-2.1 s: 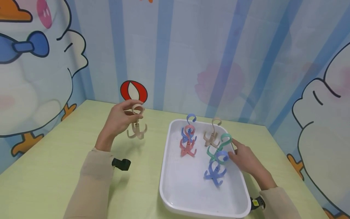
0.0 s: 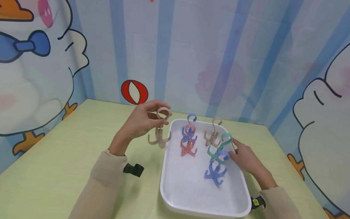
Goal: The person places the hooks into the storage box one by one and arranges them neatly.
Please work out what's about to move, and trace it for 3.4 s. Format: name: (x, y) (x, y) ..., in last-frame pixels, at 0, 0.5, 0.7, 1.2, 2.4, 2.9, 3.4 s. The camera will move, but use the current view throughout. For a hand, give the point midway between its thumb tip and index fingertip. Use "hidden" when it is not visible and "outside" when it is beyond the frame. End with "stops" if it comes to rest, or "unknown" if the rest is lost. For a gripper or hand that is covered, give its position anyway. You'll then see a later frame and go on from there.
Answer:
beige plastic claw hook: (160, 133) (167, 139) (170, 141) (175, 146) (185, 157) (185, 161) (184, 165)
left hand: (168, 115) (177, 121) (180, 123) (186, 129) (196, 141) (196, 146) (194, 150)

